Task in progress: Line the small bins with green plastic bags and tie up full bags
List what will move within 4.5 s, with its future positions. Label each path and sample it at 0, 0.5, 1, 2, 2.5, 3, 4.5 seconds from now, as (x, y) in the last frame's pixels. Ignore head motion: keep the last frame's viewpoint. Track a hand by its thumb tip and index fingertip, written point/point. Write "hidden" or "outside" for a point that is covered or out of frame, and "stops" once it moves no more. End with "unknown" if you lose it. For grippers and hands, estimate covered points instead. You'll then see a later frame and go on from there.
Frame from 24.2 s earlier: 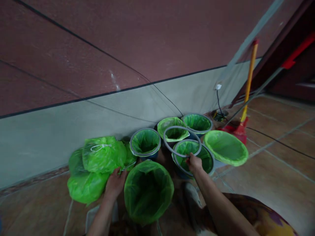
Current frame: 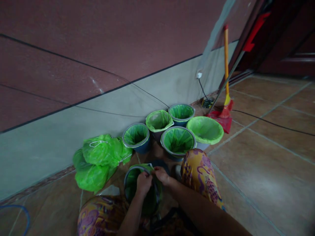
small bin lined with green bag: (142, 191) (142, 190) (143, 193) (144, 192) (144, 193) (145, 193) (149, 199)
grey plastic bin rim ring: (142, 191) (142, 191) (142, 191) (142, 191) (142, 191) (142, 191) (148, 197)
left hand: (151, 177)/(152, 179) (147, 167)/(151, 174) (149, 171)/(150, 176) (156, 177)/(156, 175) (156, 177)/(156, 176) unknown

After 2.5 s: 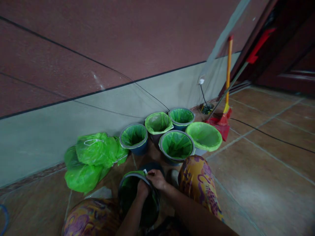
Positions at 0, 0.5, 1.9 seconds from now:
small bin lined with green bag: (139, 199) (140, 199) (144, 205)
grey plastic bin rim ring: (139, 199) (139, 199) (144, 205)
right hand: (146, 177)/(146, 177) (151, 172)/(150, 174) (150, 190)/(150, 185)

